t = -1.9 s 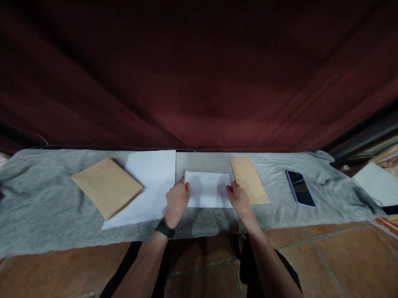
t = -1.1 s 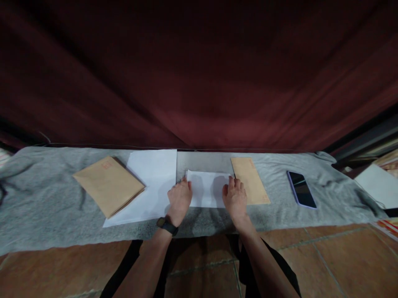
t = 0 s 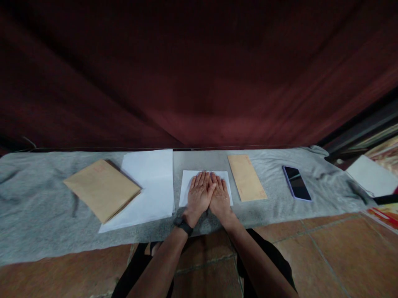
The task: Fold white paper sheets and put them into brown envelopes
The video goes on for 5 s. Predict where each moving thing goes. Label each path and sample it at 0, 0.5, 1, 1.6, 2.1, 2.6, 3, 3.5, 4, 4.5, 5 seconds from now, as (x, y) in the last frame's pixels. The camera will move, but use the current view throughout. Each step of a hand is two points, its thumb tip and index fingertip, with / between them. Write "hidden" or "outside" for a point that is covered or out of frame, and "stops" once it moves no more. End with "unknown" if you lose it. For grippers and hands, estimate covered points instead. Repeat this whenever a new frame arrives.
left hand: (213, 186)/(210, 175) (197, 185)/(191, 174) (208, 190)/(208, 176) (199, 187)/(197, 174) (197, 186)/(191, 174) (197, 186)/(193, 173) (196, 185)/(189, 174) (211, 191)/(208, 177) (198, 190)/(193, 177) (204, 207)/(207, 189) (196, 207)/(190, 190)
right hand: (210, 191)/(207, 177) (215, 188)/(219, 177) (204, 182)/(203, 173) (210, 185)/(214, 174) (218, 185)/(224, 175) (204, 185)/(209, 174) (215, 184)/(220, 173) (215, 185)/(221, 173) (216, 184)/(222, 173) (201, 205)/(202, 188) (214, 202)/(219, 186)

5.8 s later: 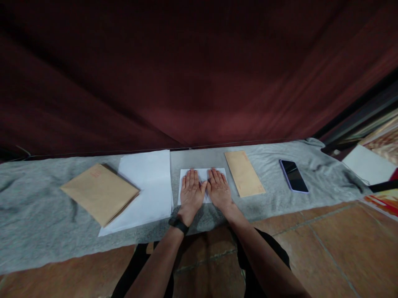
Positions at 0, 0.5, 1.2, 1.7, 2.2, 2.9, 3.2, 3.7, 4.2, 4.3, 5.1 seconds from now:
folded white paper sheet: (203, 185) (204, 185) (204, 186) (203, 186) (196, 161) (207, 195) (207, 196) (209, 193) stops
left hand: (204, 183)/(196, 173) (194, 186)/(185, 175) (197, 189)/(190, 178) (188, 187)/(178, 174) (185, 177)/(185, 178) (204, 224)/(211, 217) (200, 224)/(213, 210) (202, 220)/(213, 203) (211, 209)/(213, 193) (209, 194)/(207, 180) (196, 185)/(190, 172)
right hand: (208, 183)/(209, 172) (213, 182)/(219, 171) (208, 187)/(212, 174) (211, 185)/(216, 173) (231, 169)/(229, 161) (201, 202)/(192, 194) (202, 196)/(196, 185) (218, 171)/(218, 162) (209, 187)/(207, 177) (210, 188)/(208, 177) (215, 190)/(218, 176)

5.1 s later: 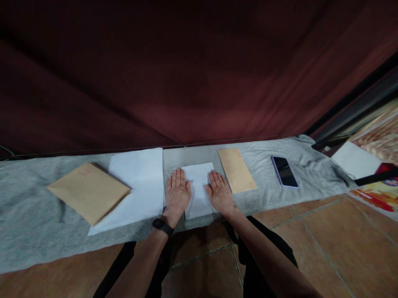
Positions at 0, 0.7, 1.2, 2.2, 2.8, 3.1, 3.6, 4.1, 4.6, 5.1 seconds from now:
folded white paper sheet: (200, 189) (200, 189) (200, 189) (201, 189) (200, 184) (200, 181) (198, 179) (198, 179) (196, 192) (196, 192)
left hand: (188, 182)/(182, 170) (200, 210)/(195, 192) (179, 212)/(193, 198) (182, 217)/(197, 203) (187, 200)/(192, 201) (186, 190)/(186, 195) (183, 182)/(181, 188) (178, 172)/(177, 173) (184, 187)/(182, 178) (181, 186)/(179, 175)
right hand: (208, 187)/(210, 173) (207, 199)/(207, 183) (214, 198)/(211, 185) (227, 209)/(212, 194) (221, 198)/(212, 193) (217, 186)/(218, 193) (213, 181)/(213, 184) (216, 174)/(216, 177) (206, 189)/(203, 178) (203, 196)/(202, 182)

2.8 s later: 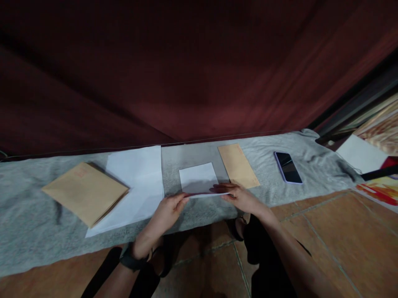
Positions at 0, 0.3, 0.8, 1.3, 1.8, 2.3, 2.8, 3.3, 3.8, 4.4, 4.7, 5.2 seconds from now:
folded white paper sheet: (200, 182) (200, 179) (198, 177) (198, 178) (196, 191) (196, 190) (198, 190) (198, 191) (197, 186) (197, 185) (197, 183) (196, 181)
left hand: (187, 199)/(193, 199) (186, 188)/(186, 193) (183, 180)/(181, 187) (177, 170)/(176, 171) (184, 185)/(182, 176) (181, 185)/(178, 173) (172, 207)/(190, 193) (174, 216)/(191, 199) (184, 200)/(190, 199) (183, 193)/(180, 203) (181, 188)/(181, 194) (180, 183)/(180, 186)
right hand: (223, 196)/(213, 191) (218, 184)/(219, 191) (214, 178)/(214, 182) (217, 172)/(217, 175) (207, 187)/(204, 176) (204, 194)/(202, 180) (225, 204)/(209, 192) (225, 212)/(209, 196) (224, 205)/(210, 196) (214, 186)/(214, 190) (213, 181)/(215, 185) (210, 176)/(215, 178)

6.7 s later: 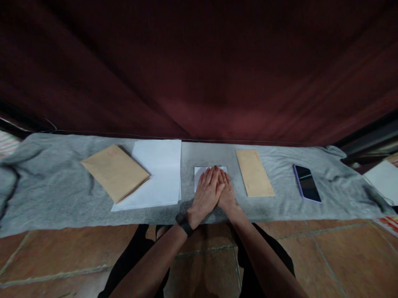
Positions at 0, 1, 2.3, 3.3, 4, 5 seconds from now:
left hand: (221, 183)/(218, 170) (206, 184)/(202, 170) (197, 186)/(195, 173) (219, 203)/(217, 185) (204, 191)/(202, 177) (206, 184)/(201, 170)
right hand: (213, 185)/(212, 171) (226, 182)/(230, 171) (221, 181)/(223, 170) (214, 192)/(214, 177) (221, 186)/(223, 173) (218, 181)/(222, 169)

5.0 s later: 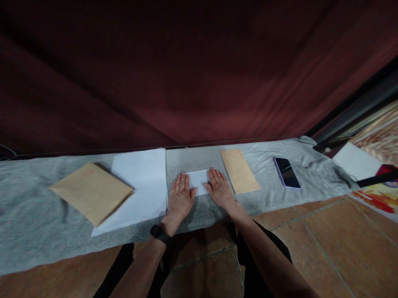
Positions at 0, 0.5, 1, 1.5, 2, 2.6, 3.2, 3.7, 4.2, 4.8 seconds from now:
left hand: (194, 189)/(188, 176) (190, 198)/(191, 182) (188, 199)/(197, 187) (190, 197)/(198, 189) (189, 180)/(189, 181) (183, 186)/(183, 172) (183, 186)/(187, 174) (204, 196)/(197, 180) (195, 195)/(189, 181) (197, 196)/(197, 182)
right hand: (206, 185)/(209, 172) (209, 185)/(211, 172) (211, 185)/(210, 173) (212, 183)/(211, 174) (219, 175)/(213, 171) (217, 182)/(214, 179) (197, 195)/(197, 180) (202, 193)/(199, 180) (208, 188)/(209, 176) (201, 192)/(199, 180)

